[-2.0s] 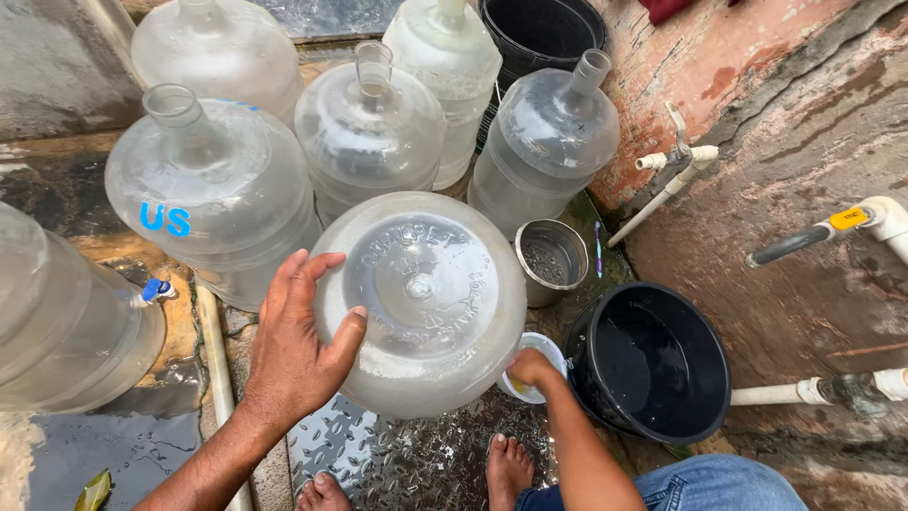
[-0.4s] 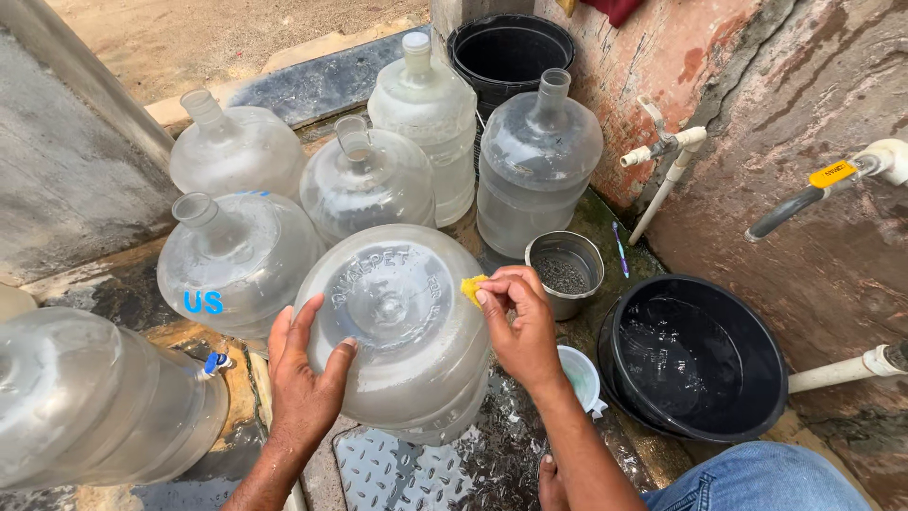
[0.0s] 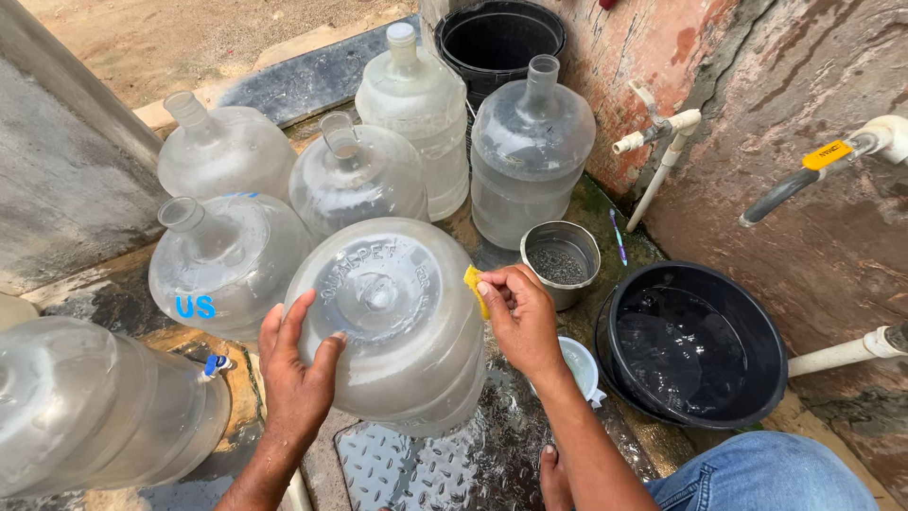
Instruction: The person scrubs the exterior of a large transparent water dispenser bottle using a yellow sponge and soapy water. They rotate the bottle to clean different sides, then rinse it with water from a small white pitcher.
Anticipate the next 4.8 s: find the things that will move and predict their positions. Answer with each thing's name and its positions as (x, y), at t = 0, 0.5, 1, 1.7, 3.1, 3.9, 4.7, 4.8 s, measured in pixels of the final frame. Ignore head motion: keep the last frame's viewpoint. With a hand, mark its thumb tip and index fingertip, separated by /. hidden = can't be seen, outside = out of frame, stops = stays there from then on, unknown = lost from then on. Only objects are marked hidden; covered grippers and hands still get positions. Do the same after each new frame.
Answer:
large transparent water bottle: (389, 325) (393, 334) (391, 326) (395, 341) (415, 351) (381, 345) (394, 378) (391, 375)
yellow sponge: (475, 287) (468, 280) (457, 327) (457, 347) (526, 325) (462, 323) (302, 343) (353, 276)
left hand: (338, 345)/(311, 301) (339, 345)/(318, 295) (361, 356)/(338, 300) (354, 360)/(343, 312) (361, 343)/(308, 314) (313, 336)/(273, 297) (332, 356)/(294, 306) (332, 354)/(292, 310)
right hand: (476, 303)/(476, 296) (480, 284)/(479, 276) (470, 315)/(463, 304) (482, 351)/(465, 336) (545, 333)/(540, 328) (477, 319)/(473, 318) (334, 321)/(319, 315) (349, 286)/(338, 279)

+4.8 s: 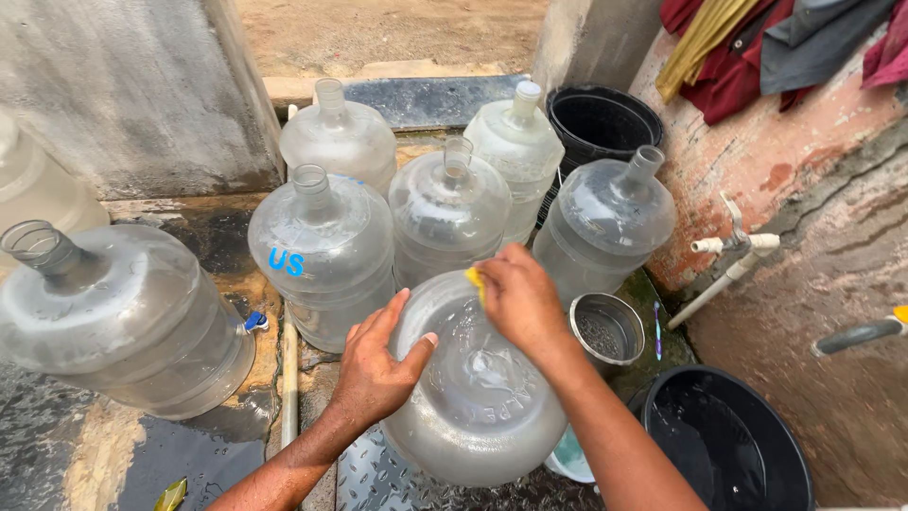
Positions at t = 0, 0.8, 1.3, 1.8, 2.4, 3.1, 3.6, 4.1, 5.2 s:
large transparent water bottle: (475, 380) (467, 360) (456, 338) (446, 350) (451, 365) (444, 364) (465, 378) (447, 357) (433, 354)
yellow sponge: (475, 280) (587, 394) (561, 444) (461, 360) (381, 318) (505, 304) (492, 274) (474, 286) (554, 369)
left hand: (429, 344)/(400, 293) (411, 334)/(379, 290) (403, 336)/(395, 288) (402, 340)/(373, 281) (407, 347)/(359, 284) (417, 329)/(371, 264) (426, 357)/(375, 289) (410, 341)/(358, 290) (382, 327)/(357, 279)
right hand: (470, 288)/(461, 278) (605, 383)/(600, 381) (560, 441)/(555, 445) (470, 373)/(458, 317) (400, 338)/(395, 273) (510, 330)/(521, 287) (469, 293)/(484, 260) (457, 317)/(473, 262) (566, 383)/(553, 362)

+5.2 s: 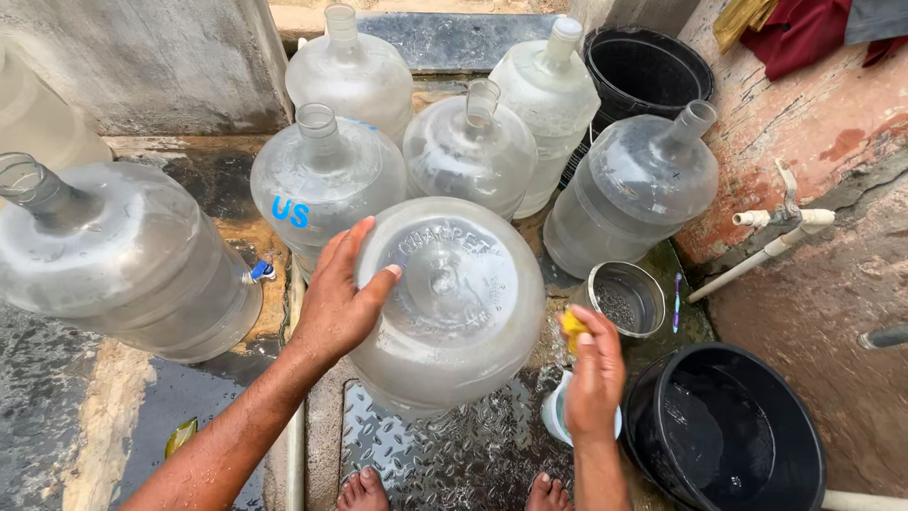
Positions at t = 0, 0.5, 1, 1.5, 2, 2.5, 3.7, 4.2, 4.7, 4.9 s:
large transparent water bottle: (445, 307) (453, 328) (461, 337) (449, 307) (436, 300) (424, 308) (423, 301) (448, 395) (448, 389) (459, 417)
yellow sponge: (572, 328) (429, 243) (541, 349) (602, 406) (578, 379) (453, 231) (453, 353) (519, 336) (564, 325) (521, 429)
left hand: (391, 276)/(365, 221) (409, 285)/(385, 227) (407, 293)/(381, 234) (396, 291)/(349, 243) (385, 292)/(367, 239) (388, 297)/(371, 239) (373, 281)/(356, 232) (410, 352)/(408, 242) (452, 347)/(416, 268) (447, 487)/(478, 399)
right hand: (584, 342)/(572, 321) (415, 291)/(435, 218) (391, 297)/(394, 224) (611, 381)/(603, 386) (579, 356)/(578, 347) (456, 290)/(424, 274) (452, 382)/(463, 317) (465, 285)/(457, 267) (589, 321)/(561, 315) (531, 408)/(514, 414)

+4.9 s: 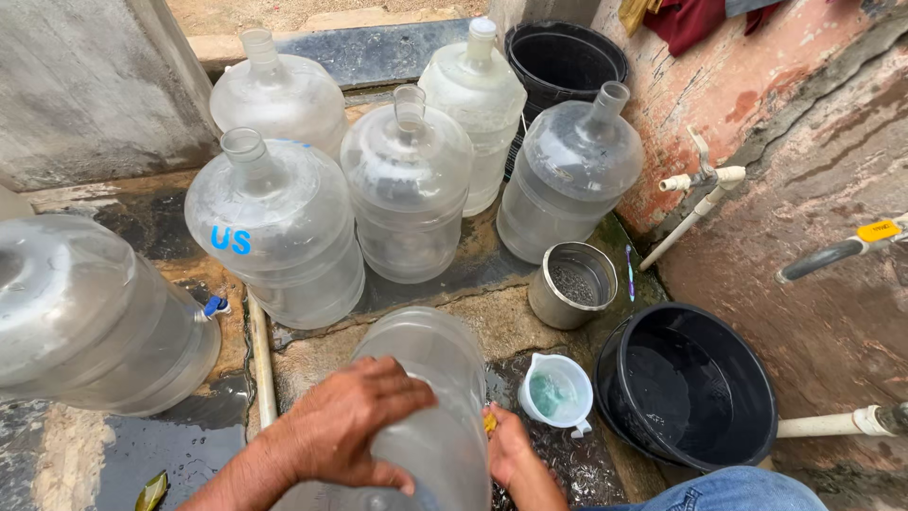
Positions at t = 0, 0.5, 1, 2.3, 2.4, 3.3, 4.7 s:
large transparent water bottle: (409, 419) (382, 376) (389, 354) (411, 351) (417, 356) (408, 351) (398, 347)
yellow sponge: (490, 420) hidden hidden (453, 301) (406, 334) (392, 336) (459, 292)
left hand: (405, 491)/(426, 397) (342, 476)/(356, 412) (360, 344)/(351, 314) (342, 402)/(300, 392) (354, 414)/(314, 405) (341, 454)/(321, 464) (349, 415)/(294, 416)
right hand: (496, 397)/(481, 407) (538, 383)/(542, 376) (345, 399)/(370, 342) (416, 323)/(450, 287) (390, 356)/(404, 316) (377, 370)/(378, 330) (436, 303)/(458, 268)

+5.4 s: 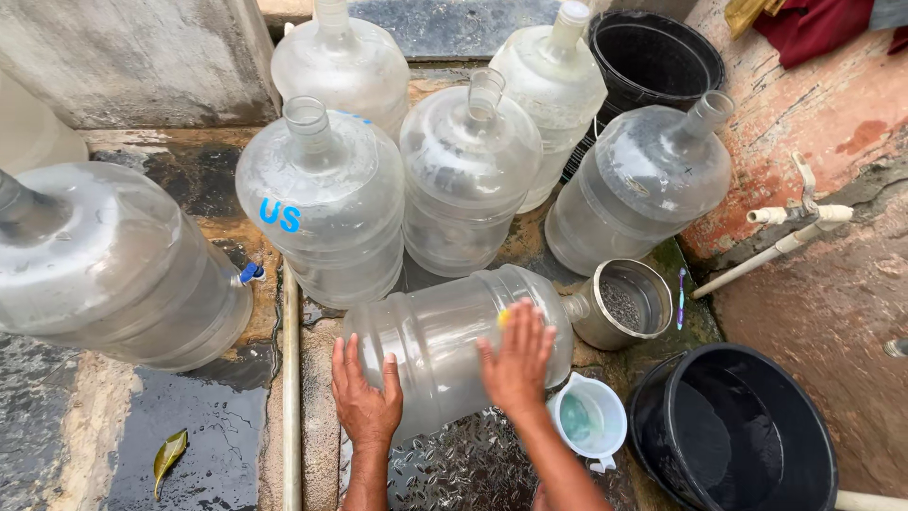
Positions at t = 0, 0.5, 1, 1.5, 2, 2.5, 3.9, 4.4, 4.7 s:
large transparent water bottle: (457, 348) (447, 353) (445, 343) (447, 347) (439, 346) (439, 342) (451, 367) stops
yellow sponge: (506, 317) (499, 311) (513, 307) (525, 332) (568, 426) (402, 333) (547, 328) (547, 334) (512, 322)
left hand: (392, 357)/(353, 334) (373, 381)/(323, 362) (376, 401)/(325, 386) (382, 403)/(327, 393) (375, 402)/(319, 395) (372, 386)/(317, 376) (483, 356)/(454, 318) (490, 372)/(458, 326) (488, 377)/(454, 327)
right hand: (481, 340)/(515, 305) (471, 330)/(504, 295) (476, 325)/(510, 288) (529, 338)/(533, 324) (561, 407)/(562, 401) (389, 375)/(407, 329) (547, 350)/(548, 334) (556, 346)/(553, 328) (514, 327)/(506, 317)

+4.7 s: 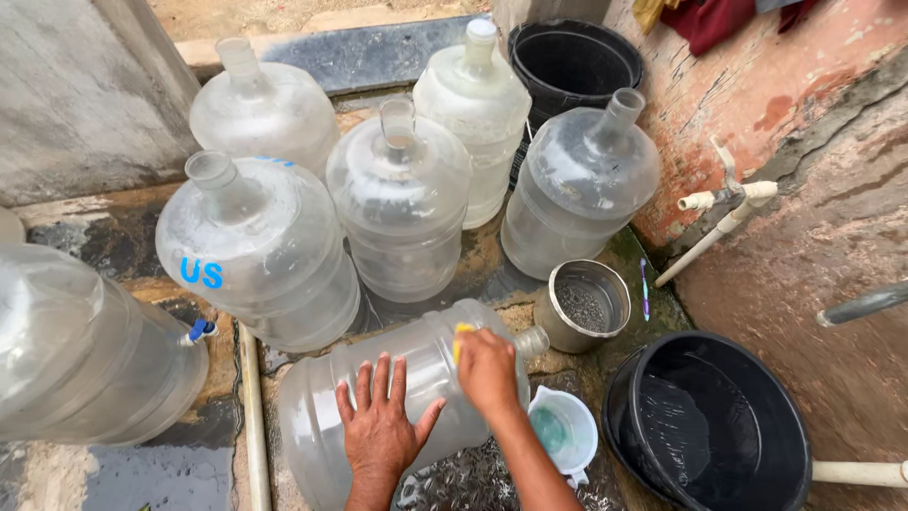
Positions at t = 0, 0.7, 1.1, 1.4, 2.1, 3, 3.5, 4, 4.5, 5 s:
large transparent water bottle: (403, 400) (394, 421) (397, 377) (409, 355) (417, 374) (397, 373) (405, 384) (391, 391) (340, 392) (375, 390)
yellow sponge: (461, 339) (460, 324) (412, 347) (448, 336) hidden hidden (363, 358) (441, 321) (471, 338) (500, 355)
left hand: (438, 401)/(398, 354) (423, 443)/(325, 412) (428, 426)/(363, 407) (381, 413)/(345, 399) (360, 420)/(321, 409) (326, 429)/(276, 430) (343, 450)/(288, 454) (351, 479)/(286, 485) (270, 463)/(204, 480) (306, 461)/(257, 428)
right hand: (464, 344)/(455, 335) (433, 346)/(441, 313) (400, 372)/(423, 326) (429, 351)/(455, 306) (377, 381)/(370, 367) (324, 447)/(339, 388) (348, 389)/(353, 348) (404, 347)/(443, 310) (555, 394)/(564, 387) (502, 362)/(513, 348)

